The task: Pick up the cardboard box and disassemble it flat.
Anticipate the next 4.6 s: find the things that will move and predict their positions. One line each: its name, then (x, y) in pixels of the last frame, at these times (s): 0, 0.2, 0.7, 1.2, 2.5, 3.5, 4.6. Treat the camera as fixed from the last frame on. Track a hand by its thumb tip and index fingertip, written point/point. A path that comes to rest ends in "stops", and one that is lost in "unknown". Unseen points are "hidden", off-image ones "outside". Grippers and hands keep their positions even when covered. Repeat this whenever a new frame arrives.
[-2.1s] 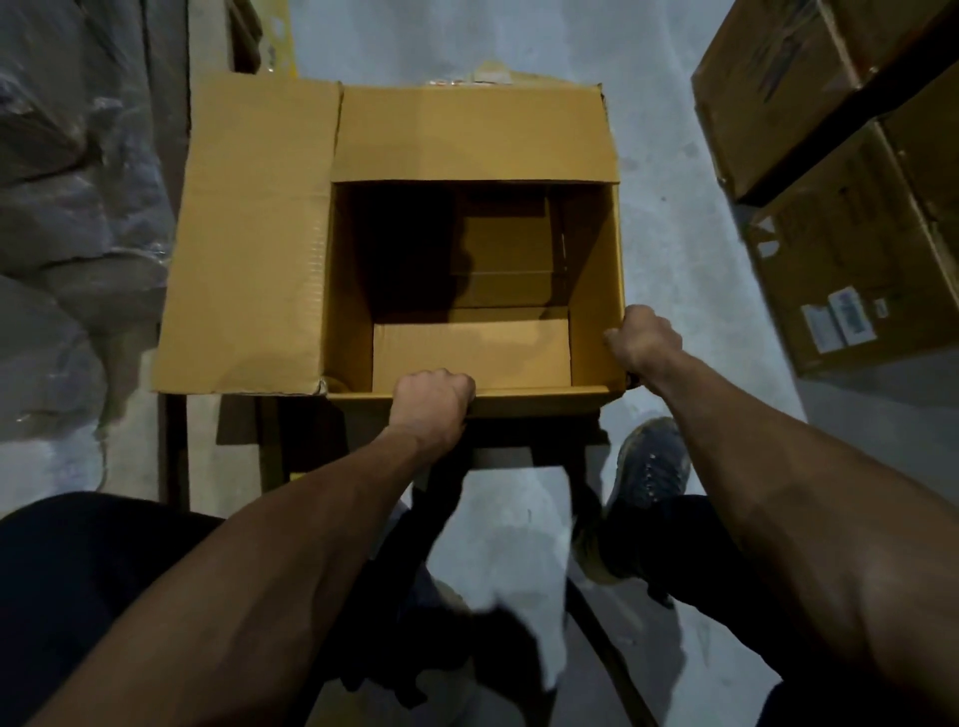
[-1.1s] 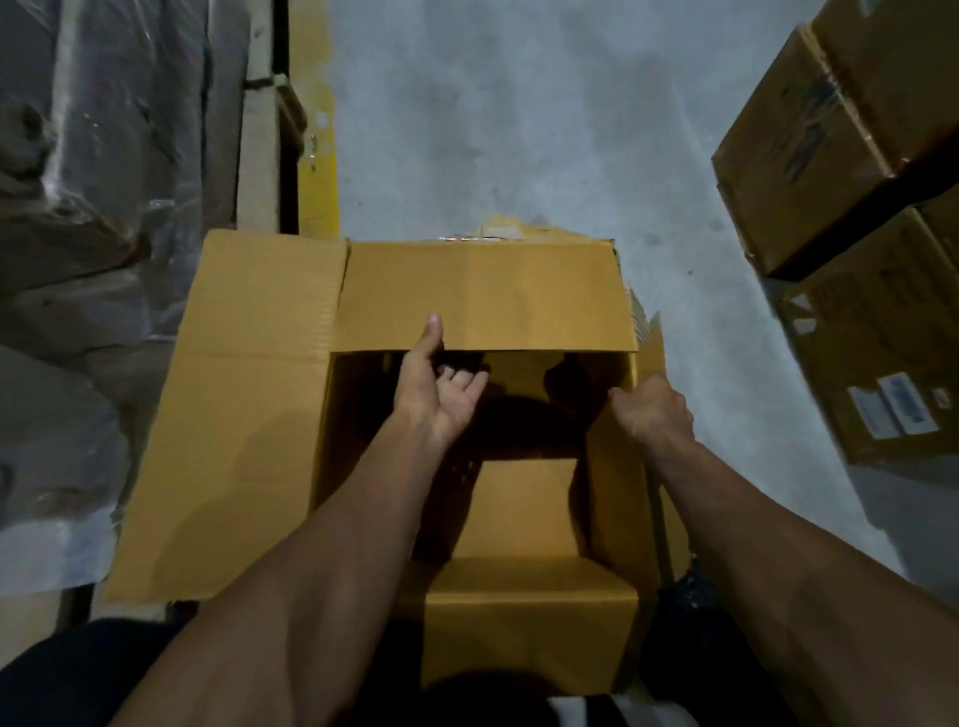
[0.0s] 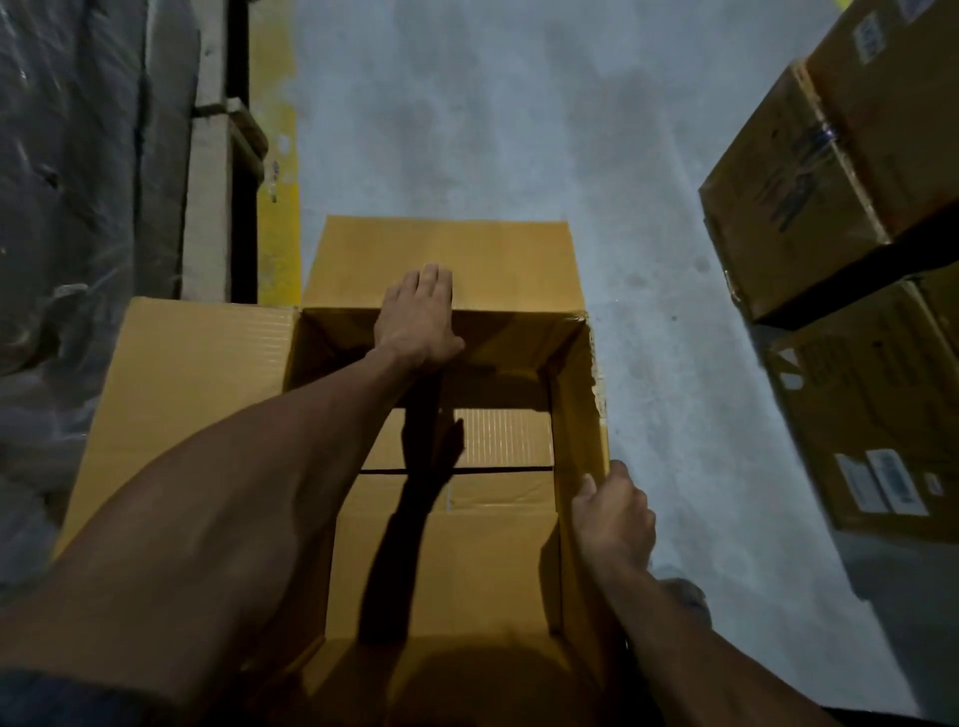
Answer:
brown cardboard box with hazard label: (442, 480) (442, 483) (443, 484) (445, 500) (461, 551) (420, 432) (483, 477)
left hand: (463, 336)/(444, 265) (472, 320)/(442, 305) (450, 335)/(439, 278) (309, 479)/(264, 440) (168, 478)/(136, 418) (544, 600)/(518, 581) (279, 421)/(104, 288)
right hand: (592, 473)/(605, 470) (589, 472)/(604, 467) (598, 472)/(612, 471) (581, 497)/(613, 479) (796, 590)/(789, 619) (733, 488)/(727, 459) (823, 476)/(839, 460)

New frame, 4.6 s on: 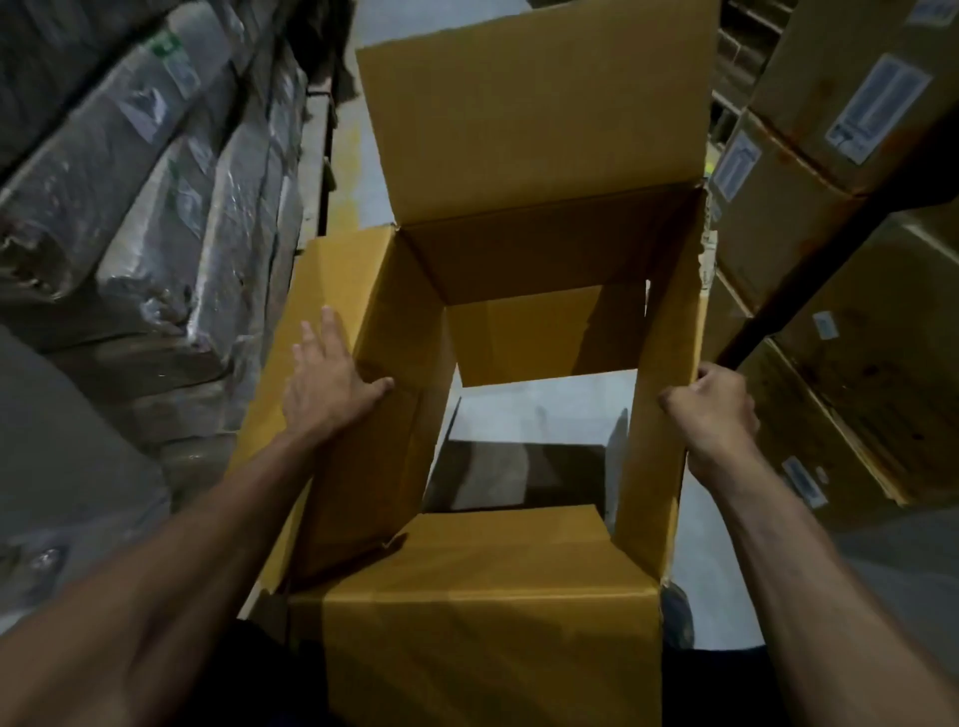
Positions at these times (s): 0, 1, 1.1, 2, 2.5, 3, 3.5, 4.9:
brown cardboard box with hazard label: (502, 397) (670, 333) (654, 327) (527, 321) (558, 345) (533, 390) (518, 394) (523, 273)
left hand: (391, 380)/(320, 309) (535, 505)/(523, 437) (501, 500)/(506, 435) (488, 262)/(452, 284) (473, 298)/(488, 315) (414, 466)/(419, 483) (329, 479)/(364, 498) (325, 321)/(318, 337)
right hand: (666, 382)/(667, 369) (683, 348)/(685, 323) (661, 324)/(658, 312) (643, 442)/(682, 485) (637, 417)/(637, 414) (602, 427)/(607, 413) (619, 422)/(623, 410) (654, 342)/(658, 338)

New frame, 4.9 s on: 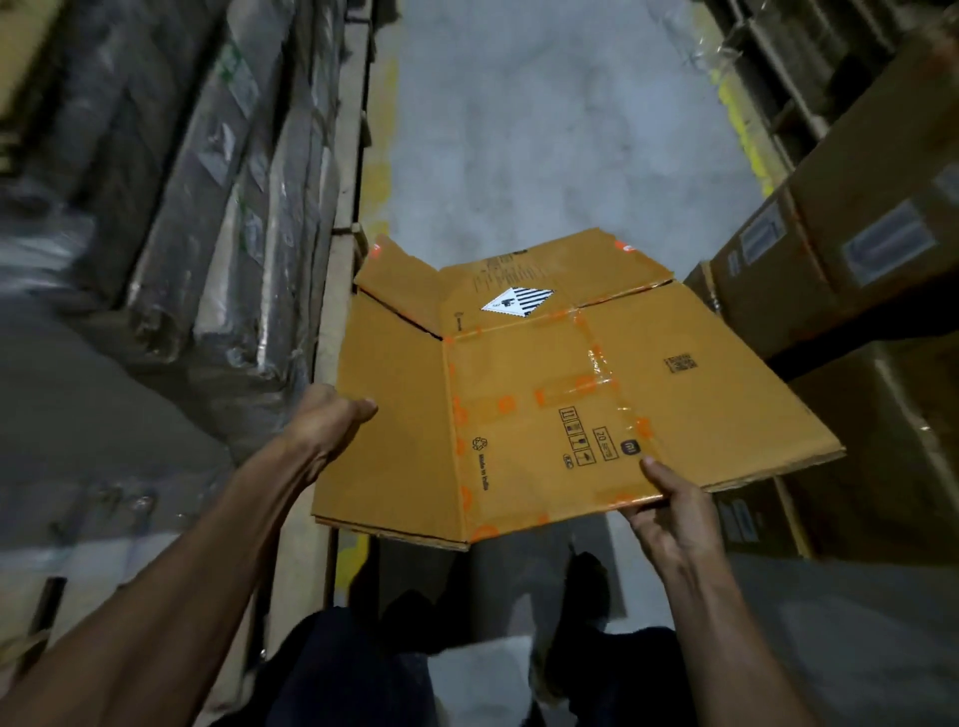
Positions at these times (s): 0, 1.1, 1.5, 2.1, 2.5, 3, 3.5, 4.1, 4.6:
brown cardboard box with hazard label: (539, 382) outside hidden hidden outside outside outside outside outside

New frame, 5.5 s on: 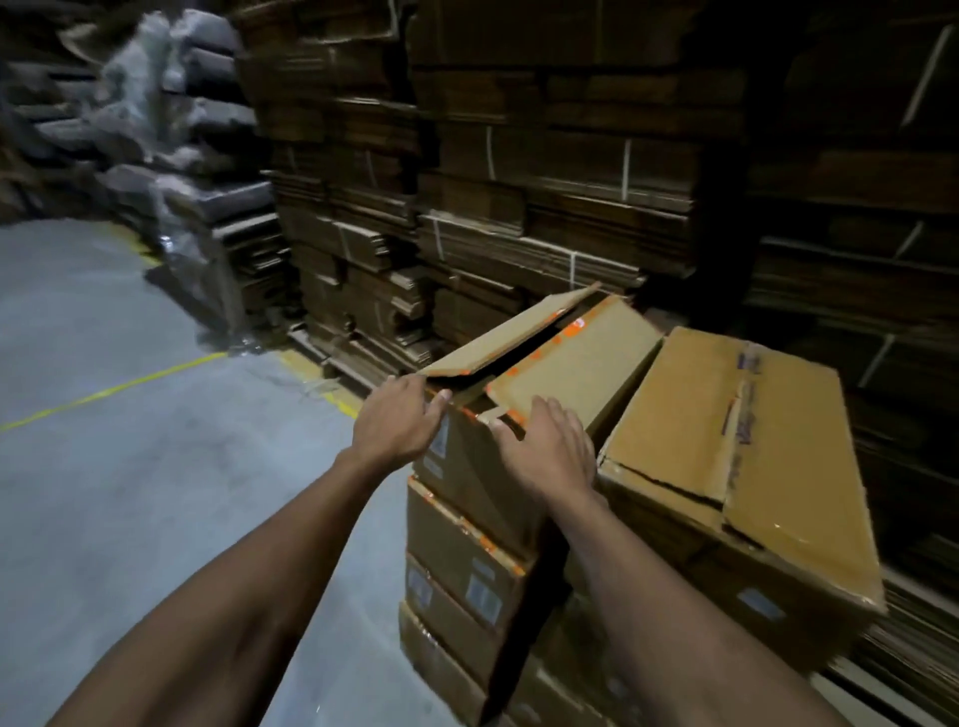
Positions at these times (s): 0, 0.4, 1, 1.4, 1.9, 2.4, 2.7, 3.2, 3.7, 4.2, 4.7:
long cardboard box with orange-logo tape: (532, 405) (513, 368) (527, 357) (525, 355) (494, 324) (439, 406) (359, 512) outside outside outside outside
left hand: (445, 389)/(426, 395) (500, 331)/(487, 335) (527, 339)/(508, 338) (524, 341)/(512, 336) (485, 308)/(466, 280) (390, 364)/(346, 322) (282, 459)/(198, 416) outside outside outside outside
right hand: (495, 414)/(536, 390) (556, 355)/(596, 358) (574, 362)/(627, 375) (571, 362)/(623, 370) (550, 329)/(608, 326) (491, 381)/(548, 354) (418, 445)/(473, 398) (233, 719)/(328, 588) outside outside outside

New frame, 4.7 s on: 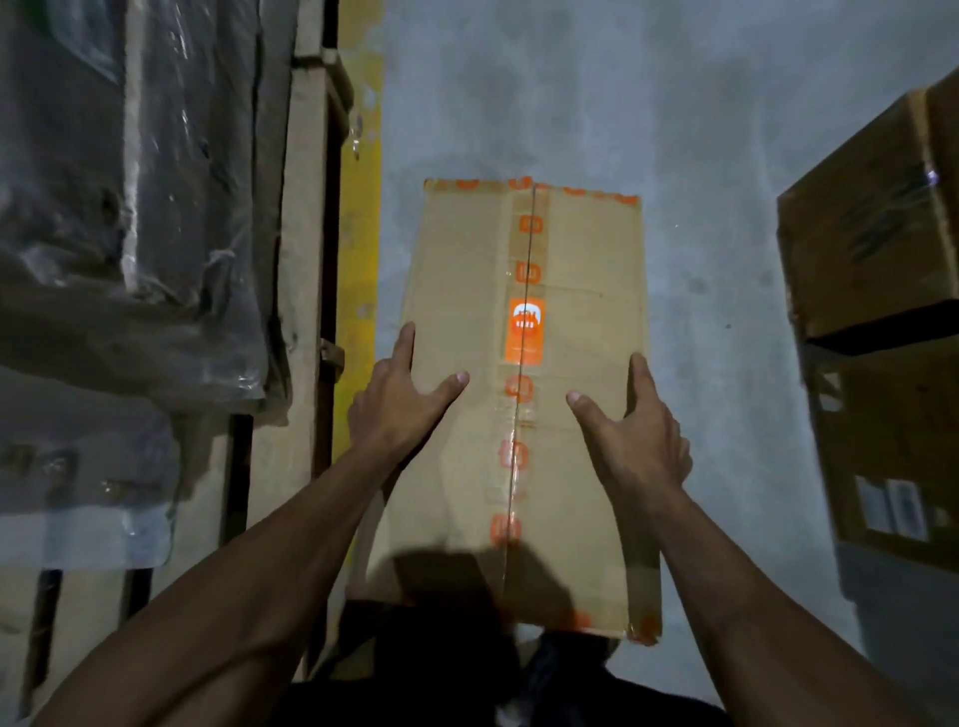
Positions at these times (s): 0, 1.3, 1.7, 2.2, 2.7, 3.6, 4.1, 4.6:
long cardboard box with orange-logo tape: (517, 405) (503, 424) (505, 418) (455, 629) (491, 628) (559, 595) (503, 726) (518, 725)
left hand: (460, 370)/(403, 321) (430, 583)/(428, 496) (435, 560)/(421, 469) (367, 547)/(339, 444) (415, 573)/(377, 420) (445, 723)/(424, 576) outside/(301, 504) (423, 577)/(202, 438)
right hand: (575, 387)/(643, 355) (528, 600)/(578, 528) (538, 574)/(585, 502) (564, 649)/(676, 566) (709, 582)/(781, 504) (593, 699)/(754, 665) (657, 723)/(823, 666) (746, 690)/outside

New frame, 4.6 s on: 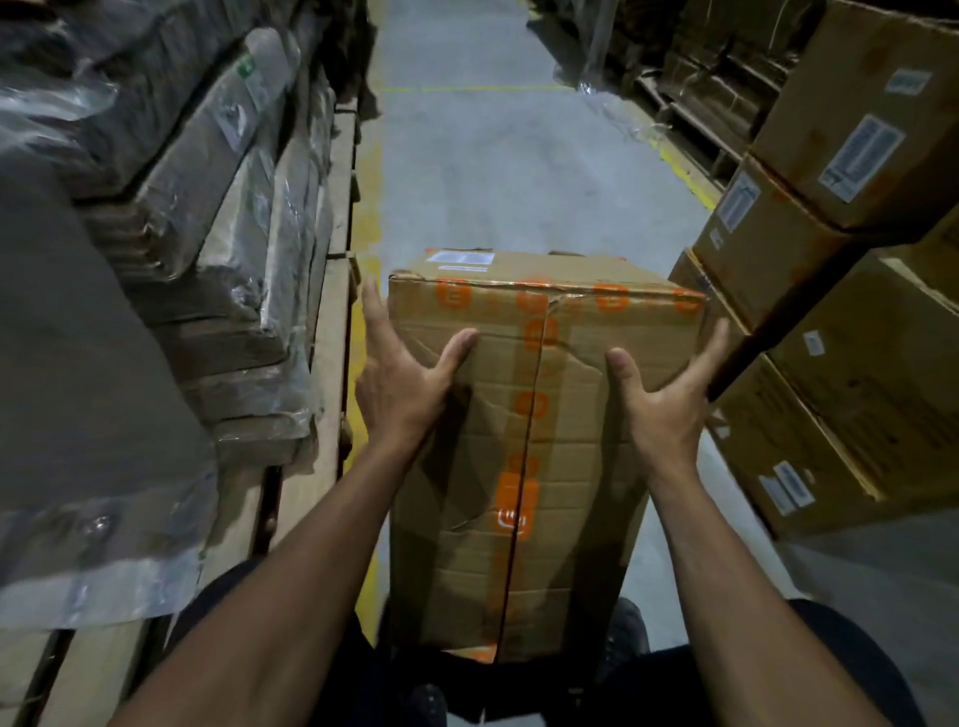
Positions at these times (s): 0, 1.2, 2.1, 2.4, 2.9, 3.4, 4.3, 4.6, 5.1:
long cardboard box with orange-logo tape: (527, 442) (488, 450) (494, 444) (476, 447) (491, 445) (486, 445) (494, 451) (496, 453) (494, 416)
left hand: (473, 332)/(378, 282) (452, 492)/(390, 466) (468, 457)/(448, 441) (389, 463)/(393, 437) (430, 457)/(399, 444) (406, 470)/(388, 466) (409, 468)/(389, 468) (408, 468)/(389, 466) (414, 414)/(394, 423)
right hand: (613, 348)/(708, 315) (533, 506)/(575, 472) (531, 483)/(574, 458) (537, 479)/(578, 455) (550, 478)/(586, 455) (493, 474)/(492, 440) (577, 453)/(590, 447) (566, 462)/(593, 452) (575, 420)/(588, 438)

